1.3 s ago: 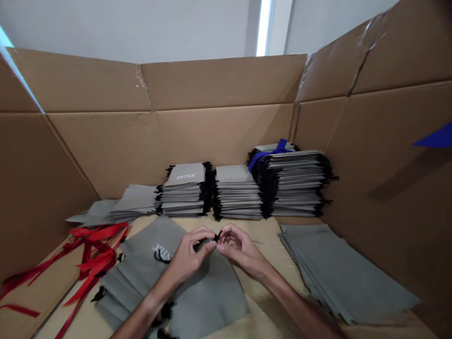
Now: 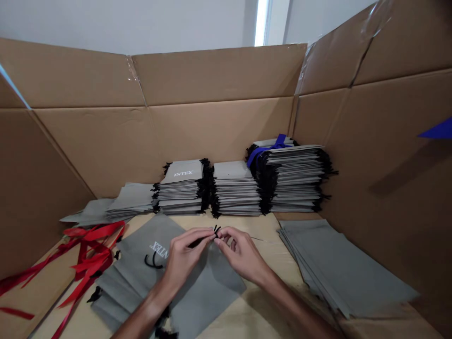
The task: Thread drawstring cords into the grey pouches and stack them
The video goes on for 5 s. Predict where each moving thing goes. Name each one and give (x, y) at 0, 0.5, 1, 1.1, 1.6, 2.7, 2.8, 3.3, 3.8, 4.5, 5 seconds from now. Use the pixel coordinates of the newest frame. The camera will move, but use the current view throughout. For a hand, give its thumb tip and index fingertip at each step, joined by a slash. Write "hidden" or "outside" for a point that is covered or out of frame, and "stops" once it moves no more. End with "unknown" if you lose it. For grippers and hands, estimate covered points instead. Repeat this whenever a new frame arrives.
grey INTEX pouch with black drawstring: (207, 292) (206, 293) (210, 295) (211, 295) (210, 296) (210, 295) (211, 295) (213, 294) (210, 301) stops
left hand: (210, 238)/(214, 235) (208, 238)/(216, 235) (210, 237)/(214, 238) (210, 236)/(214, 239) (212, 237)/(214, 239) (212, 242)/(215, 239) (213, 240)/(216, 239) (212, 239)/(216, 235) (202, 243)/(212, 242) (213, 238)/(214, 242) (215, 238)/(216, 242)
right hand: (216, 240)/(215, 240) (218, 243)/(215, 245) (219, 240)/(216, 242) (219, 239)/(214, 240) (221, 240)/(215, 237) (219, 241)/(217, 239) (220, 240)/(218, 239) (221, 240)/(218, 238) (217, 249)/(213, 248) (221, 248)/(217, 246) (218, 245)/(221, 245)

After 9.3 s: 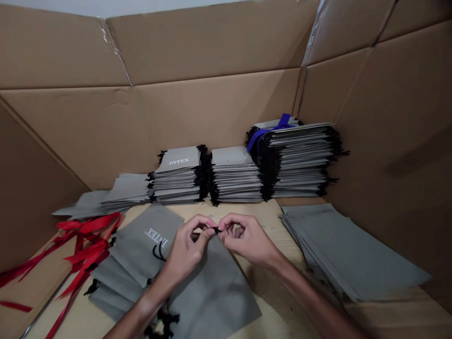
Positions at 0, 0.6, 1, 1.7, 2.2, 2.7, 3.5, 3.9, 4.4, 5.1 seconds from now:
grey INTEX pouch with black drawstring: (213, 292) (214, 293) (213, 290) (208, 288) (204, 286) (204, 290) (202, 288) (204, 289) stops
left hand: (213, 227)/(216, 228) (216, 228)/(217, 230) (215, 225)/(214, 226) (211, 226)/(215, 227) (208, 227)/(213, 226) (211, 228)/(215, 226) (213, 233)/(218, 226) (212, 233)/(219, 225) (215, 229)/(215, 237) (215, 231)/(215, 239)
right hand: (223, 239)/(218, 234) (218, 229)/(219, 228) (219, 229)/(215, 229) (219, 230)/(216, 229) (223, 228)/(221, 231) (219, 231)/(219, 231) (219, 233)/(219, 233) (218, 230)/(218, 236) (225, 225)/(224, 232) (218, 227)/(222, 233)

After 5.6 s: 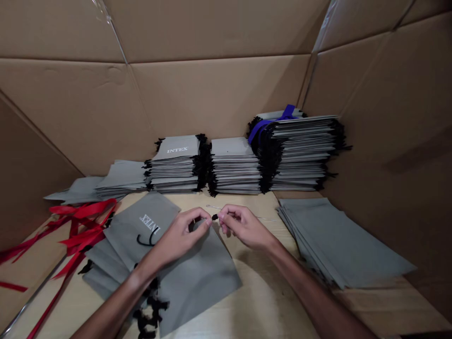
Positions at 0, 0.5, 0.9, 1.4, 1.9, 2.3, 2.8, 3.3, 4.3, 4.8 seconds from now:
grey INTEX pouch with black drawstring: (198, 277) (199, 279) (197, 285) (198, 276) (198, 276) (199, 277) (199, 278) (199, 278) (197, 286) (197, 275)
left hand: (211, 219)/(211, 227) (210, 219)/(209, 227) (215, 224)/(212, 233) (209, 218)/(209, 225) (211, 219)/(212, 226) (211, 220)/(212, 227) (212, 221)/(213, 228) (213, 222)/(211, 232) (218, 230)/(215, 241) (210, 221)/(209, 228)
right hand: (216, 214)/(221, 225) (225, 204)/(222, 216) (213, 233)/(217, 224) (215, 217)/(220, 221) (217, 213)/(221, 223) (221, 213)/(223, 222) (217, 212)/(224, 229) (217, 213)/(224, 228) (221, 236)/(222, 229) (218, 212)/(223, 226)

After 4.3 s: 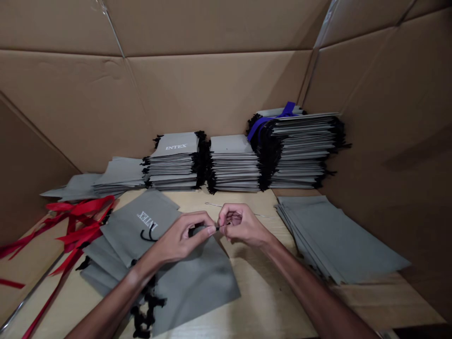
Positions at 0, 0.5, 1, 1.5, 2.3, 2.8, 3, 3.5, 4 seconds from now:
grey INTEX pouch with black drawstring: (196, 282) (195, 271) (195, 276) (170, 261) (184, 259) (181, 266) (183, 268) (184, 267) (180, 266)
left hand: (216, 227)/(214, 238) (209, 218)/(208, 225) (208, 216)/(207, 225) (143, 181)/(155, 190) (209, 215)/(216, 212) (211, 222)/(217, 219) (214, 222)/(217, 223) (215, 219)/(215, 226) (212, 211)/(210, 221)
right hand: (220, 233)/(221, 227) (216, 209)/(221, 223) (219, 205)/(222, 218) (222, 200)/(210, 197) (206, 225)/(213, 232) (216, 219)/(217, 230) (221, 212)/(223, 226) (222, 219)/(219, 223) (214, 217)/(210, 212)

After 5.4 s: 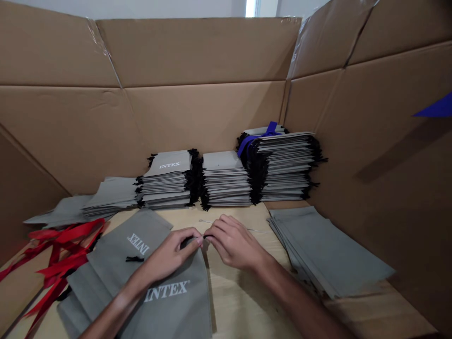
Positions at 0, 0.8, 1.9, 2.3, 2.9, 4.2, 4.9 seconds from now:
grey INTEX pouch with black drawstring: (172, 299) (161, 296) (174, 293) (171, 299) (184, 292) (182, 296) (187, 301)
left hand: (205, 238)/(204, 247) (198, 230)/(195, 244) (198, 236)/(202, 238) (200, 235)/(200, 242) (198, 231)/(200, 235) (201, 235)/(206, 235) (202, 237)/(205, 235)
right hand: (208, 239)/(206, 239) (207, 233)/(205, 234) (210, 219)/(209, 234) (196, 246)/(203, 238) (201, 234)/(202, 233) (206, 240)/(205, 237) (207, 236)/(206, 235)

